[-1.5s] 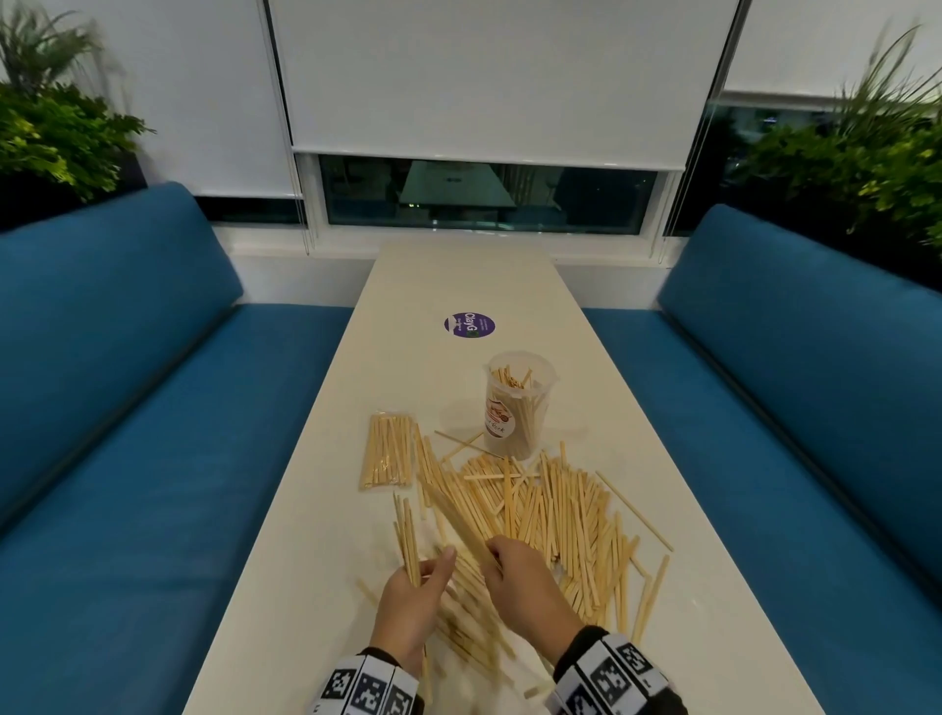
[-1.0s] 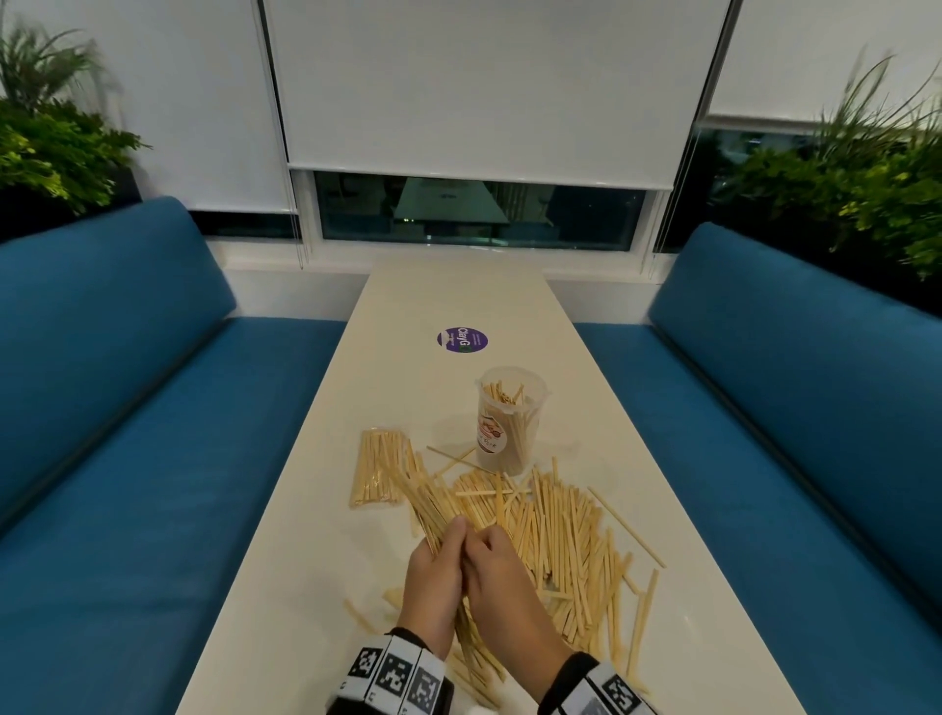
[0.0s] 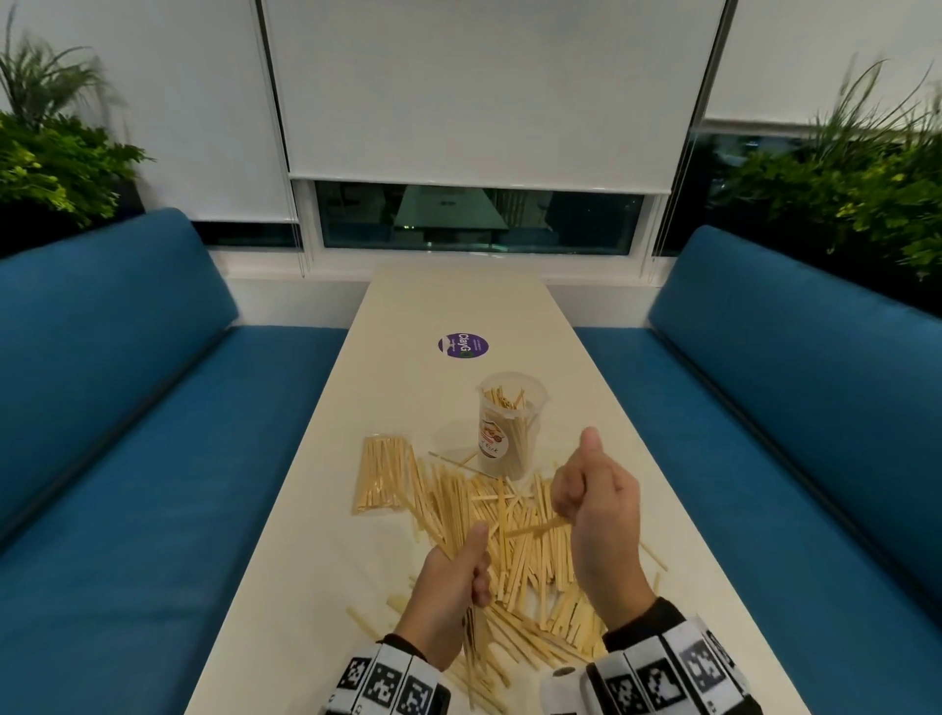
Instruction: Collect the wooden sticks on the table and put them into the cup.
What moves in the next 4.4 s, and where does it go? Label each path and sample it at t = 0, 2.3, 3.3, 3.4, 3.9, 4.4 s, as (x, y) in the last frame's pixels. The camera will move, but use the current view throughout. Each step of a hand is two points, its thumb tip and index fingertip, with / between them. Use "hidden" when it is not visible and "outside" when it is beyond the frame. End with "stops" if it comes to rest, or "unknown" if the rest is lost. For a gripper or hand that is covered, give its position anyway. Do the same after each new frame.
bundle of wooden sticks: (459, 548) (479, 525) (429, 509) (441, 499) (473, 497) (527, 488)
left hand: (484, 519)/(479, 568) (503, 534)/(505, 531) (441, 479)/(458, 501) (455, 474)/(467, 493) (505, 497)/(516, 508) (502, 496)/(530, 523)
right hand: (588, 438)/(579, 503) (446, 522)/(450, 520) (487, 530)/(482, 543) (494, 527)/(475, 557) (496, 471)/(491, 458) (502, 435)/(500, 502)

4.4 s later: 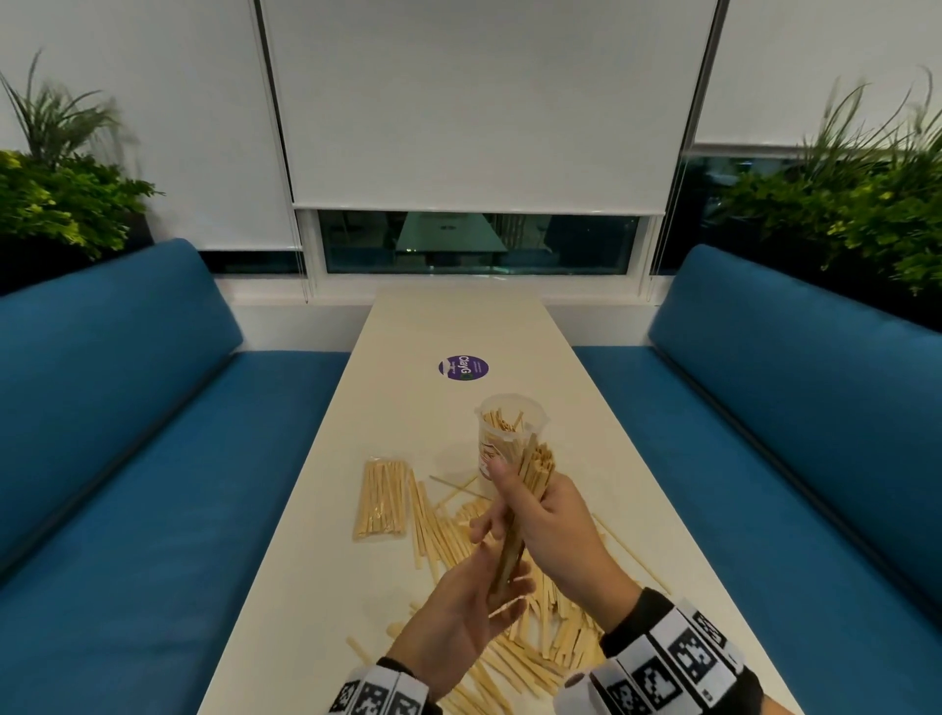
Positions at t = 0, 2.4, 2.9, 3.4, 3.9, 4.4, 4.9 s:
bundle of wooden sticks: (523, 513) (532, 403) (511, 427) hidden hidden hidden hidden
bundle of wooden sticks: hidden (440, 661) (440, 661) (440, 661) (440, 661) (440, 661) (465, 669)
right hand: (496, 460)/(496, 527) (524, 383)/(534, 398) (515, 407)/(520, 360) (510, 410)/(520, 386) (581, 653)/(578, 651) outside (594, 683)/(645, 645)

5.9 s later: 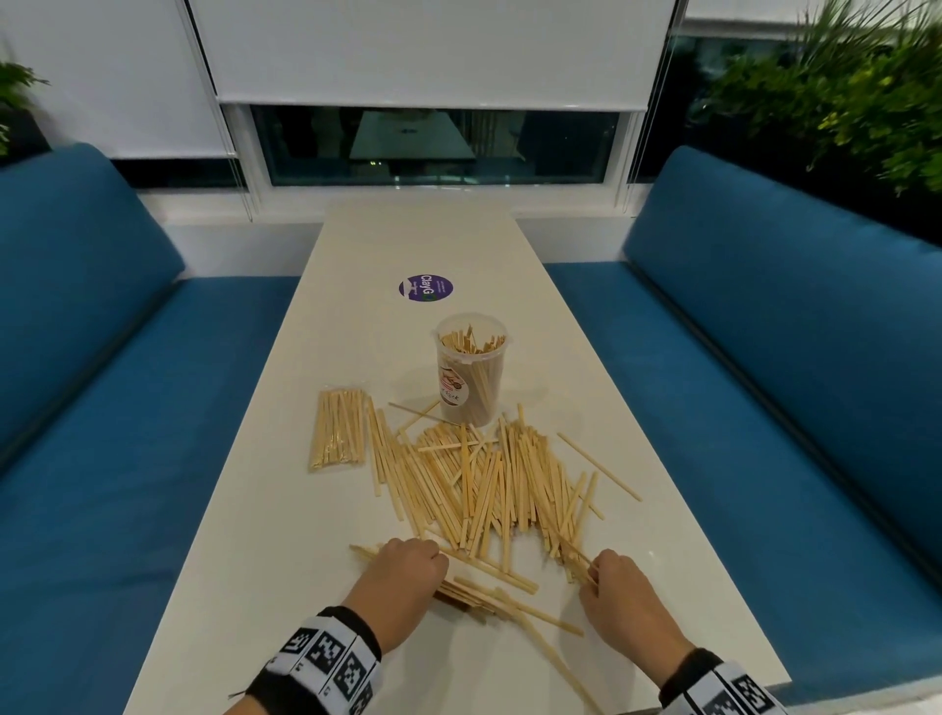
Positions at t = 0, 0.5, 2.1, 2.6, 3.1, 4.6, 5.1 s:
bundle of wooden sticks: (439, 585) (432, 581) (402, 453) (436, 375) (384, 342) (492, 347) (468, 361)
left hand: (380, 661)/(410, 627) (369, 662)/(414, 619) (429, 454)/(424, 477) (477, 363)/(476, 374) (392, 330)/(416, 366) (474, 388)/(498, 420) (428, 370)/(469, 374)
right hand: (587, 573)/(591, 580) (613, 584)/(598, 578) (544, 509)/(544, 523) (458, 410)/(445, 387) (468, 401)/(458, 414) (475, 330)/(478, 372) (438, 357)/(449, 386)

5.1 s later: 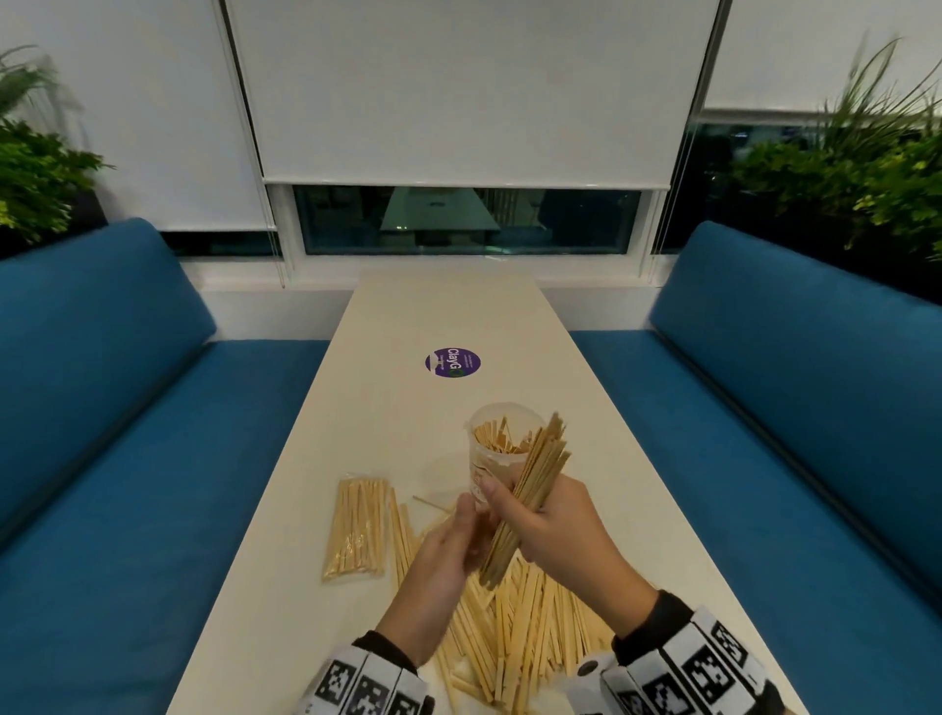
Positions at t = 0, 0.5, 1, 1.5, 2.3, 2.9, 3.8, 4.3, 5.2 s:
bundle of wooden sticks: (524, 501) (472, 559) (381, 613) (383, 644) (462, 584) (478, 521) (466, 485) (481, 484) (531, 470)
handful of wooden sticks: hidden hidden (617, 656) (620, 660) (600, 570) hidden hidden hidden hidden
left hand: (468, 489)/(511, 489) (475, 497)/(516, 511) (372, 539)/(386, 566) (378, 563)/(390, 594) (480, 514)/(487, 555) (502, 483)/(505, 507) (491, 452)/(489, 474) (510, 485)/(518, 483) (463, 487)/(516, 494)
right hand: (480, 475)/(490, 506) (457, 561)/(450, 560) (606, 567)/(643, 547) (566, 622)/(611, 599) (583, 551)/(573, 567) (489, 523)/(475, 503) (492, 519)/(468, 520) (493, 481)/(475, 468) (507, 422)/(497, 477)

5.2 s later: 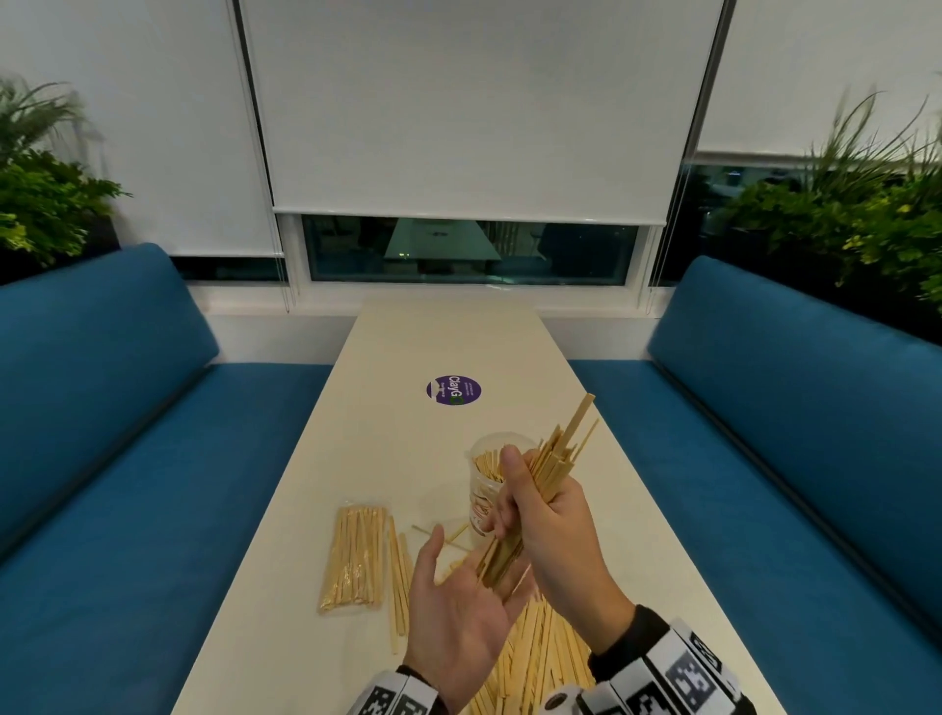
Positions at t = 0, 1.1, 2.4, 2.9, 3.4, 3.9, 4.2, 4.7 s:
bundle of wooden sticks: (533, 501) (509, 605) hidden (514, 459) hidden hidden hidden hidden
left hand: (465, 518)/(517, 525) (538, 516)/(559, 485) unknown
right hand: (510, 454)/(499, 508) (468, 557)/(469, 591) unknown

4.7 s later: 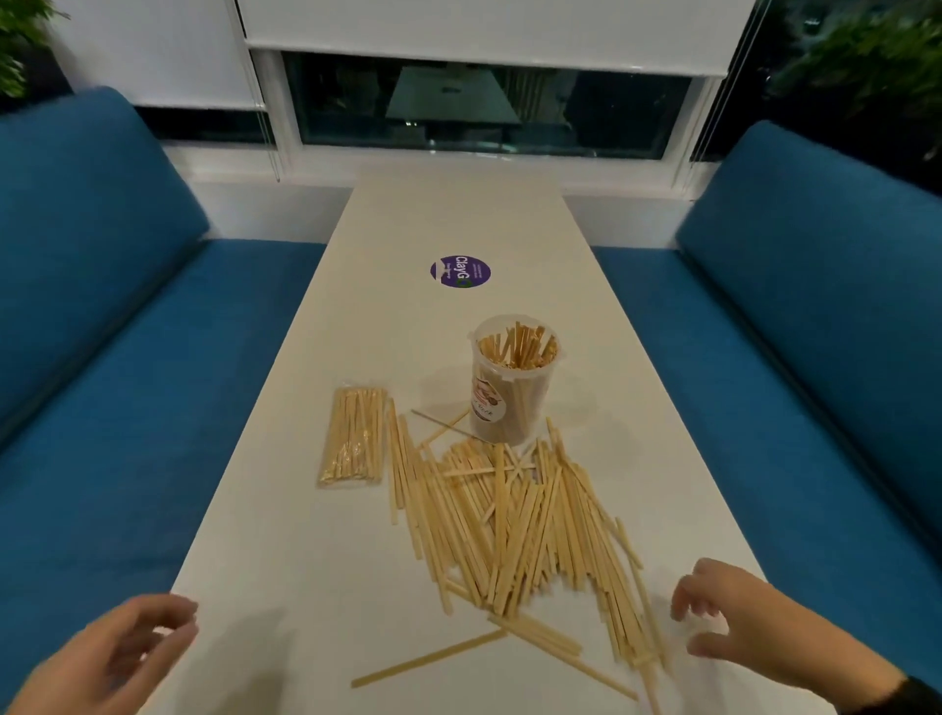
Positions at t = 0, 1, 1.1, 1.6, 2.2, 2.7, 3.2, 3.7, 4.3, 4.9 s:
bundle of wooden sticks: (537, 634) (535, 630) (516, 628) (523, 624) (484, 514) (452, 455) (366, 473) (364, 493) (404, 522) (464, 503)

